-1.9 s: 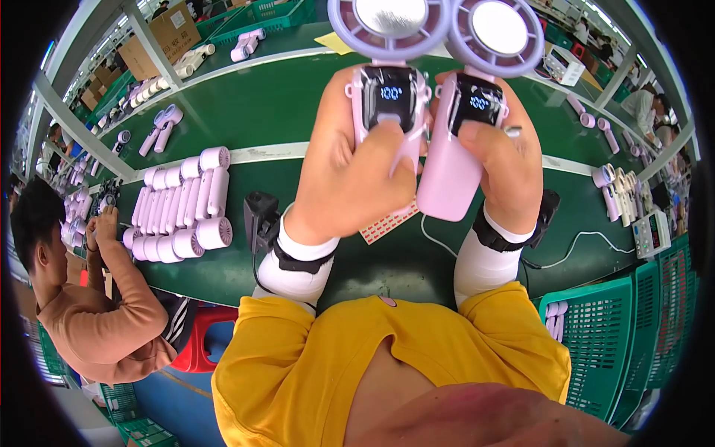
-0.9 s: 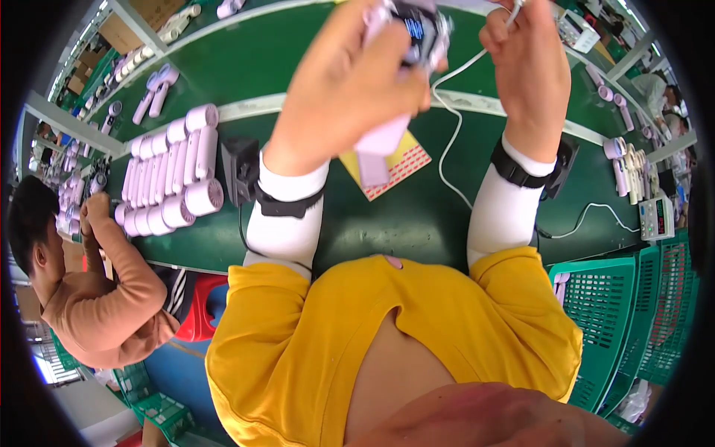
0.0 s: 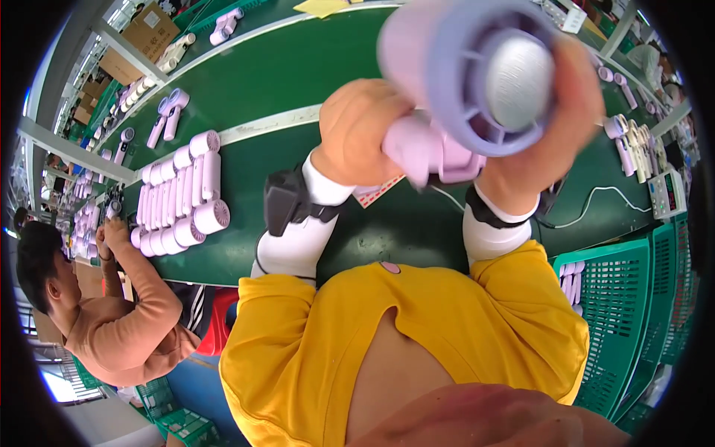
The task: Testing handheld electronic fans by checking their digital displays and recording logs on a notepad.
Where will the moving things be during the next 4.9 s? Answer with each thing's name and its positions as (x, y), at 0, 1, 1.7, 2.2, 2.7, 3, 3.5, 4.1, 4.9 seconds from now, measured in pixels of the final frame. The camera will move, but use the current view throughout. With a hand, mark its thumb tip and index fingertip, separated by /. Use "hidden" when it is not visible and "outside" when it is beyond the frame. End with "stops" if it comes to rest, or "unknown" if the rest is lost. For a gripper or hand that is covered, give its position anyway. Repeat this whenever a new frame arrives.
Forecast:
lilac handheld fan: (452, 112) (116, 221) (244, 427) (323, 109) (324, 77) (343, 73) (167, 356) (282, 44) (325, 51)
lilac handheld fan: (351, 146) (351, 146) (351, 146) (351, 146) (351, 146) (351, 146) (351, 146) (351, 146) (343, 130)
white charging cable: (449, 197) (456, 165) (432, 167) (418, 188) (406, 180) (413, 175) (448, 150) (483, 147) (477, 141)
left hand: (434, 148)/(423, 92) (138, 301)/(141, 151) (226, 413)/(170, 373) (332, 167)/(358, 58) (351, 149)/(347, 48) (368, 127)/(336, 21) (216, 404)/(125, 343) (300, 49)/(292, 44) (352, 148)/(333, 129)
right hand: (577, 34)/(458, 3) (564, 32)/(496, 30) (497, 93)/(453, 79) (430, 138)/(428, 141) (409, 100)/(415, 114) (409, 103)/(413, 112) (603, 65)/(582, 44) (669, 135)/(644, 96) (671, 132)/(642, 92)

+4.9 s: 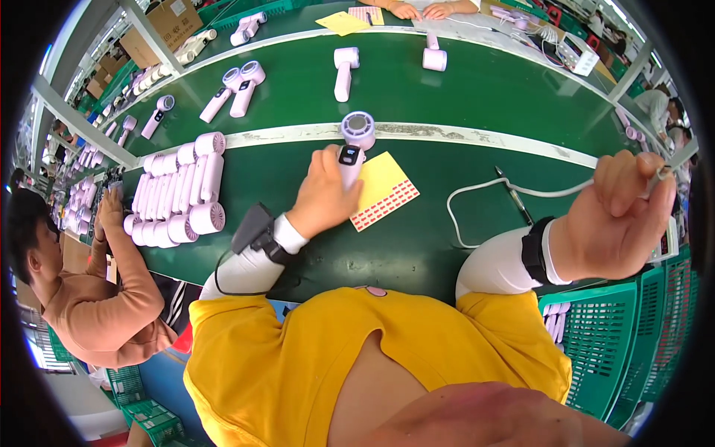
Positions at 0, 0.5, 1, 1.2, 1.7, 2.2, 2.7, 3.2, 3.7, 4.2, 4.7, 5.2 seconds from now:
lilac handheld fan: (351, 154) (454, 147) (442, 143) (416, 173) (156, 227) (142, 272) (288, 126) (289, 113) (162, 123) (159, 346) (346, 53) (370, 67)
white charging cable: (480, 186) (454, 241) (436, 231) (460, 222) (462, 185) (476, 173) (408, 209) (406, 209) (453, 180) (466, 175) (496, 177) (485, 180)
left hand: (356, 172)/(340, 150) (441, 210)/(419, 158) (427, 202)/(431, 150) (404, 236)/(434, 178) (195, 277)/(225, 177) (207, 315)/(226, 214) (338, 163)/(384, 112) (355, 167)/(370, 95) (201, 158)/(183, 96) (181, 415)/(109, 309) (352, 77)/(344, 68) (300, 95)/(291, 96)
right hand: (671, 193)/(649, 154) (580, 113)/(515, 41) (566, 137)/(537, 83) (565, 73)/(519, 38) (598, 101)/(561, 66) (596, 117)/(587, 87) (417, 164)/(422, 173) (397, 132)/(402, 145) (577, 112)/(556, 99) (608, 135)/(587, 106) (672, 218)/(648, 193) (640, 316)/(611, 310)

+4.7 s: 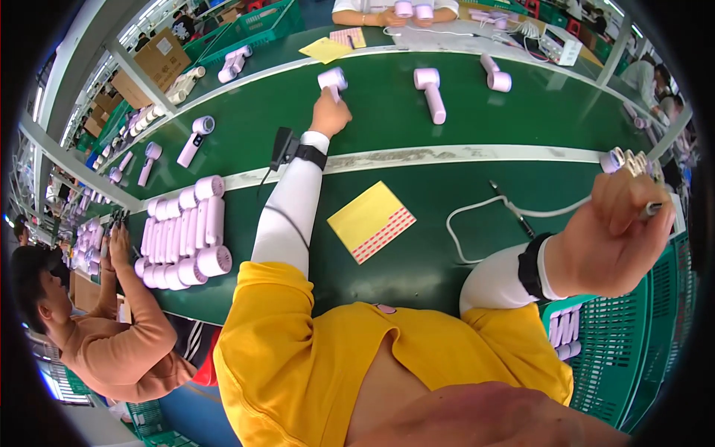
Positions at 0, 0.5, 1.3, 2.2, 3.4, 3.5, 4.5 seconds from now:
lilac handheld fan: (332, 87) (356, 99) stops
lilac handheld fan: (195, 141) (195, 141) (195, 141) (226, 119) (334, 149) stops
white charging cable: (483, 203) (466, 216) (412, 263) (471, 230) (407, 236) (403, 233) (386, 246)
left hand: (342, 105)/(333, 96) (294, 127)/(286, 129) (317, 147)/(309, 141) (226, 130)/(219, 131) (350, 196)/(342, 146) (346, 197)/(337, 148) (333, 210)/(329, 154)
right hand: (665, 218)/(638, 199) (626, 331)/(595, 329) (516, 446)/outside (616, 323)/(611, 326) (400, 177)/(392, 142) (375, 177)/(370, 141) (347, 187)/(328, 142)

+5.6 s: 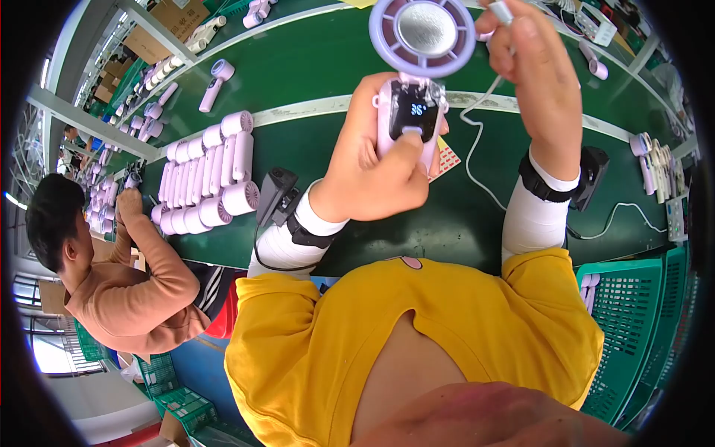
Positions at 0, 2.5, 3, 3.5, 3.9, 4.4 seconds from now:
lilac handheld fan: (413, 95) (236, 172) (238, 181) stops
white charging cable: (476, 136) hidden (469, 161) (371, 95) (273, 87) (470, 141)
lilac handheld fan: (242, 146) (242, 146) (242, 146) (242, 146) (268, 137) (269, 139)
left hand: (416, 149)/(414, 84) (252, 174)/(244, 169) (219, 225)/(203, 217) (225, 228)/(208, 218) (238, 227)/(231, 220) (205, 234)/(189, 238)

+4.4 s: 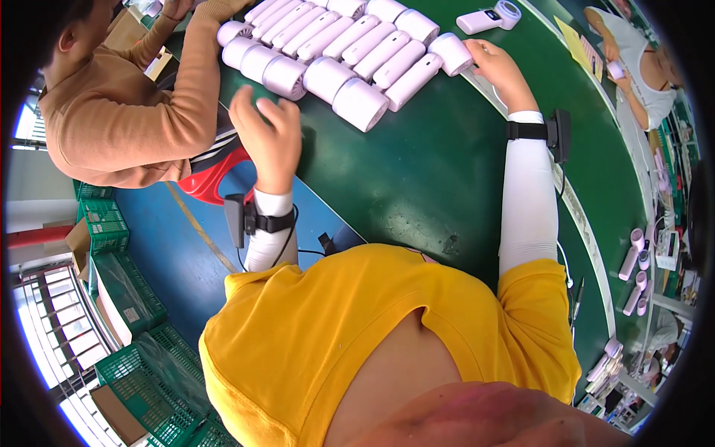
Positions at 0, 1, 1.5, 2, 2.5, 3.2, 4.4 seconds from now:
white charging cable: (562, 255) (561, 239) (561, 239) (561, 240) (562, 244) (557, 262) (558, 271)
left hand: (279, 102)/(253, 90) (280, 44)/(257, 52) (248, 36)/(226, 45) (246, 30)/(234, 34) (246, 29)/(236, 33) (267, 43)/(267, 49) (305, 88)/(292, 89)
right hand: (471, 41)/(462, 45) (484, 47)/(471, 49) (484, 50)/(470, 51) (484, 48)/(471, 50) (492, 50)/(478, 51) (458, 52)/(451, 55) (420, 83)/(422, 90)

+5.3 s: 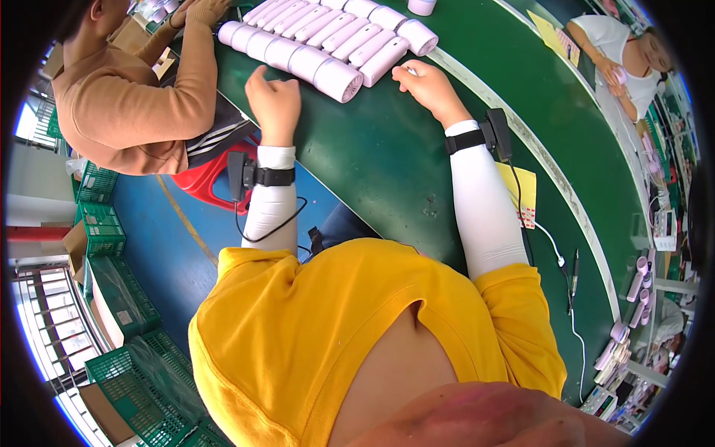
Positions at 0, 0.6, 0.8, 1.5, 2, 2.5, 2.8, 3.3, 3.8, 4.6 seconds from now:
white charging cable: (547, 235) (539, 186) (520, 188) (490, 199) (488, 199) (489, 201) (485, 202) (485, 202) (494, 203) (488, 213)
lilac handheld fan: hidden (430, 8) (430, 8) (430, 8) (430, 8) (447, 17) (444, 18) (460, 31) (562, 143) (553, 150)
left hand: (287, 81)/(263, 66) (352, 99)/(354, 84) (455, 144)/(467, 137) (495, 125)/(497, 120) (494, 124)/(498, 118) (479, 34)/(467, 22) (483, 37)/(468, 20) (442, 39)/(439, 26) (566, 151)/(551, 137) (505, 35)/(502, 21)
right hand: (395, 71)/(397, 80) (554, 90)/(543, 90) (557, 145)/(543, 146) (533, 159)/(522, 165) (532, 160)/(521, 163) (531, 162)/(520, 164) (528, 162)/(517, 166) (529, 163)/(518, 166) (543, 163)/(539, 164) (522, 166)/(518, 166)

